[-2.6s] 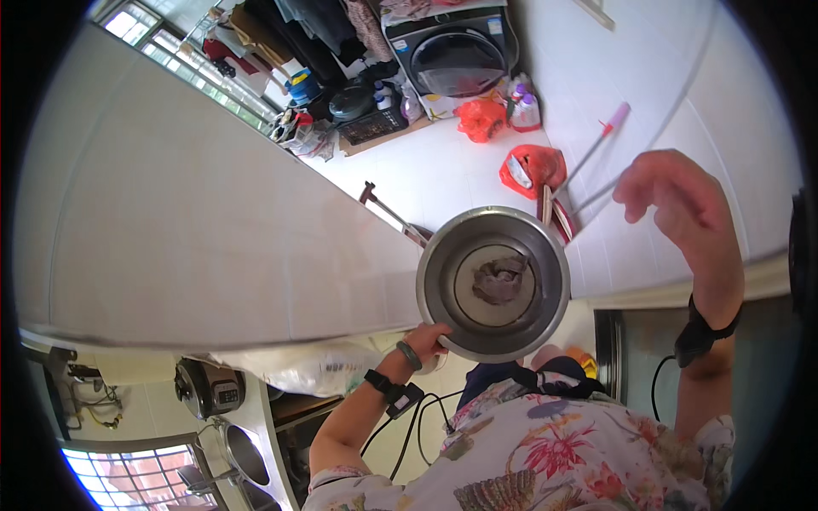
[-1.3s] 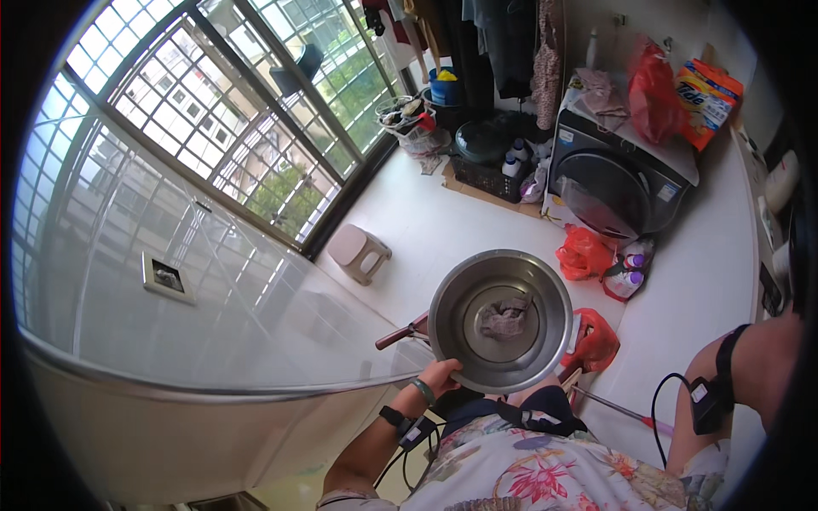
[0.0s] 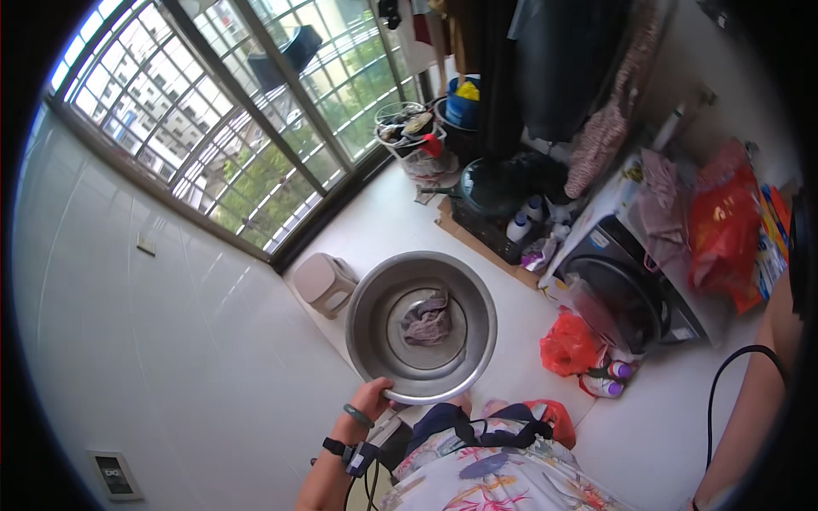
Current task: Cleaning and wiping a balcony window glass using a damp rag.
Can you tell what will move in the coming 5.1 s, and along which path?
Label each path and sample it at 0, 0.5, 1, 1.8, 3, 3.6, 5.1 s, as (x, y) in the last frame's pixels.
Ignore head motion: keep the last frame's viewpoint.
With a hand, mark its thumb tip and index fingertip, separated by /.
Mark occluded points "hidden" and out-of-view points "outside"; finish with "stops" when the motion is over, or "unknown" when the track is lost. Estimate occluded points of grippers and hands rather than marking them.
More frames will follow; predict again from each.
stainless steel basin: (421, 327) (397, 274) (367, 220) (323, 180) (358, 185) (367, 195) (355, 170)
left hand: (389, 381)/(388, 386) (371, 320)/(371, 324) (352, 257)/(351, 260) (300, 199)/(299, 201) (345, 196)/(345, 197) (356, 206)/(356, 208) (387, 155)/(393, 155)
right hand: (687, 165)/(640, 140) (501, 20)/(472, 25) outside (402, 152)/(405, 159) (423, 143)/(426, 151) (417, 147)/(418, 151) (419, 150)/(421, 153)

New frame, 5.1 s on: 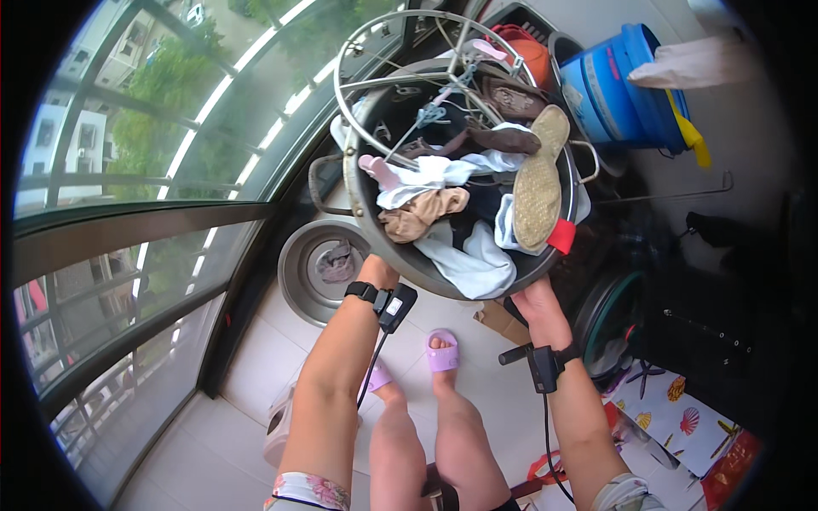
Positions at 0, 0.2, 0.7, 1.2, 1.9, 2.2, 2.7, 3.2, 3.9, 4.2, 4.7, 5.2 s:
metal pot piled with socks and clip hanger: (460, 179) (463, 181) (438, 169) (423, 164) (464, 194) (467, 188) (472, 185) (487, 158) stops
left hand: (398, 213)/(412, 204) (391, 217)/(405, 211) (350, 181)/(362, 172) (334, 181)/(347, 176) (344, 211)/(359, 211) (350, 209)/(368, 208) (277, 229)/(297, 235) (205, 313)/(222, 311) (107, 478)/(118, 460) unknown
right hand: (524, 254)/(516, 242) (528, 253)/(518, 242) (539, 214)/(524, 206) (539, 203)/(533, 195) (576, 234)/(564, 227) (581, 232)/(567, 225) (580, 267)/(556, 260) (583, 347)/(555, 349) (623, 308)/(589, 299) (497, 343)/(460, 355) unknown

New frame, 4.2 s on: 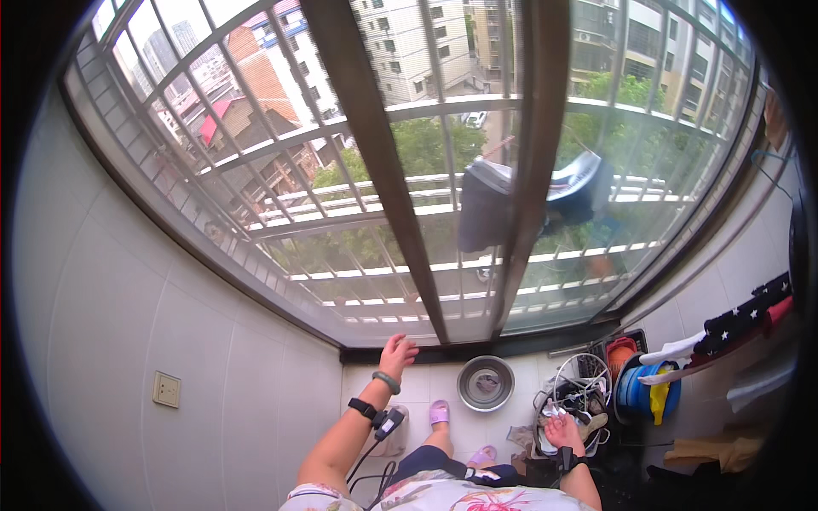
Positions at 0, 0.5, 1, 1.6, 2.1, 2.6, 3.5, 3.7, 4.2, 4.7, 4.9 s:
brown-framed sliding glass window: (626, 179) (626, 179) (626, 179) (609, 82) (600, 75) (597, 63) (577, 55) (578, 53) (564, 47) (564, 79) (570, 93)
dark-framed mesh window screen: (447, 166) (442, 71) (431, 62) (408, 79) (385, 99) (380, 93) (385, 125) stops
left hand: (406, 340)/(405, 336) (445, 281)/(450, 278) (466, 298)/(469, 297) (479, 299)/(475, 301) (464, 308)/(464, 310) (454, 308)/(452, 308) (445, 316)/(447, 316) (447, 317)/(447, 317) (461, 314)/(461, 314) (468, 309)/(467, 310) (468, 306)/(467, 307)
right hand: (564, 413)/(558, 414) (579, 346)/(571, 346) (669, 236)/(663, 238) (714, 175)/(703, 177) (709, 181)/(695, 183) (690, 176)/(676, 181) (646, 175)/(626, 175) (636, 173)/(616, 171) (611, 169)/(598, 167) stops

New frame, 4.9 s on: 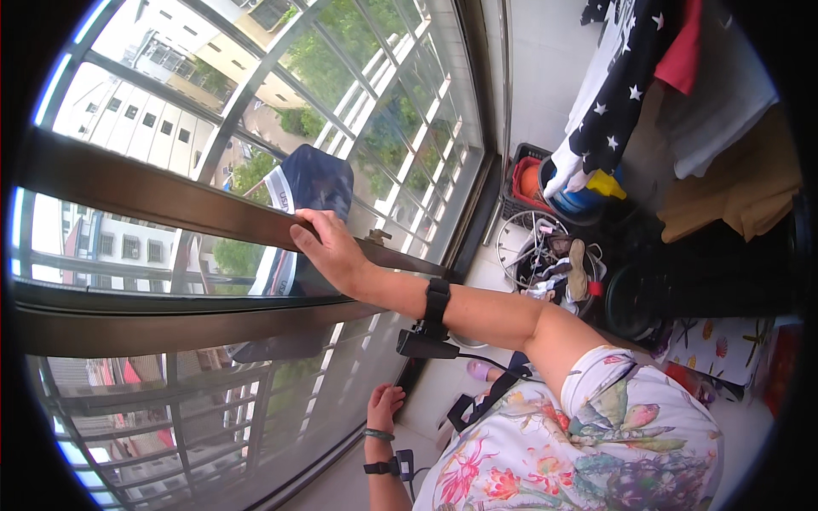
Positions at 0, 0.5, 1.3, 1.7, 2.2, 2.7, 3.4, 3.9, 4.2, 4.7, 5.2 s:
brown-framed sliding glass window: (179, 275) (184, 286) (266, 280) stops
left hand: (389, 390)/(390, 385) (385, 383)/(387, 377) (387, 447)/(388, 441) (374, 455)/(375, 449) (358, 403)/(359, 394) (366, 374)/(367, 367) (367, 361)/(373, 361) (375, 362)/(380, 361) (371, 357)/(376, 358) (378, 352)/(380, 349) (382, 351)/(385, 351)
right hand: (294, 233)/(298, 218) (305, 239)/(299, 233) (530, 302)/(532, 307) (473, 296)/(474, 297) (447, 140)/(447, 146) outside/(445, 6) outside outside outside outside outside

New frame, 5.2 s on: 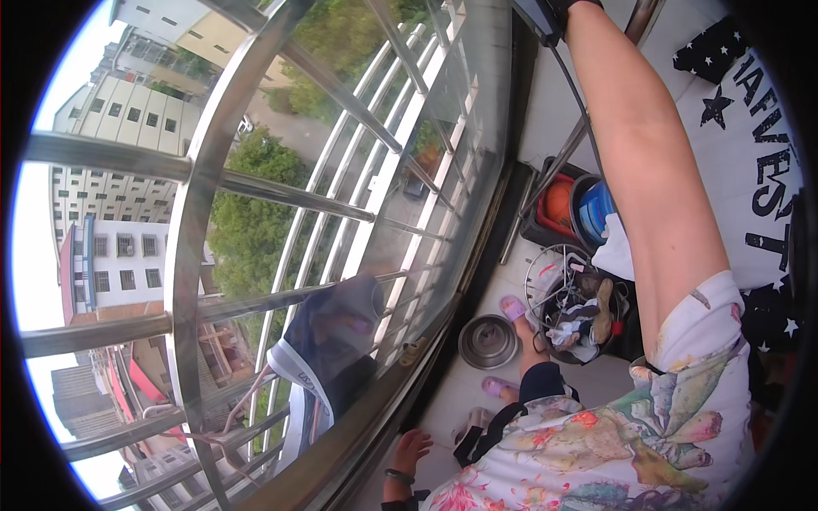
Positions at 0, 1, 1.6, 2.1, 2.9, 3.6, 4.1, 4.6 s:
brown-framed sliding glass window: (339, 460) (339, 460) (339, 460) (339, 460) (339, 460) (339, 460) (339, 460) (317, 454)
left hand: (419, 437)/(420, 432) (406, 455)/(408, 446) (376, 489)/(372, 483) outside outside outside outside outside
right hand: outside (498, 194)/(499, 179) (478, 378)/(481, 363) (509, 389)/(508, 381) (529, 362)/(525, 346) (459, 399)/(460, 384) (404, 384)/(413, 359) (383, 384)/(386, 363)

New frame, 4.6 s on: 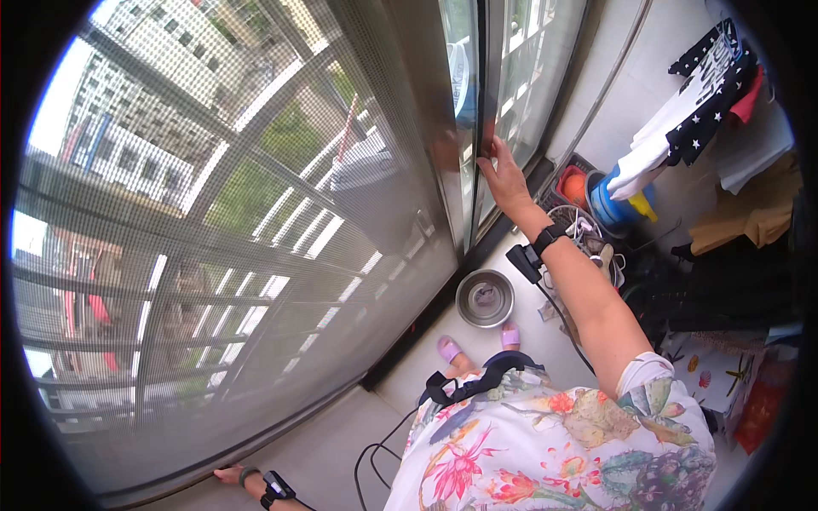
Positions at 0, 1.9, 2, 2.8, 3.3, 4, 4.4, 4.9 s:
brown-framed sliding glass window: (463, 109) (522, 176) (499, 188) (216, 263) stops
left hand: (211, 469)/(214, 463) (222, 459)/(218, 459) (230, 469)/(221, 463) (329, 420)/(285, 403) (468, 308)/(466, 283) (492, 296)/(481, 284) (488, 292)/(478, 283) (481, 284)/(472, 283)
right hand: (480, 161)/(493, 136) (555, 137)/(556, 115) (524, 158)/(516, 146) (534, 256)/(532, 257) (563, 275)/(558, 279) (533, 299)/(531, 302) (508, 299)/(503, 302) (494, 291)/(495, 293)

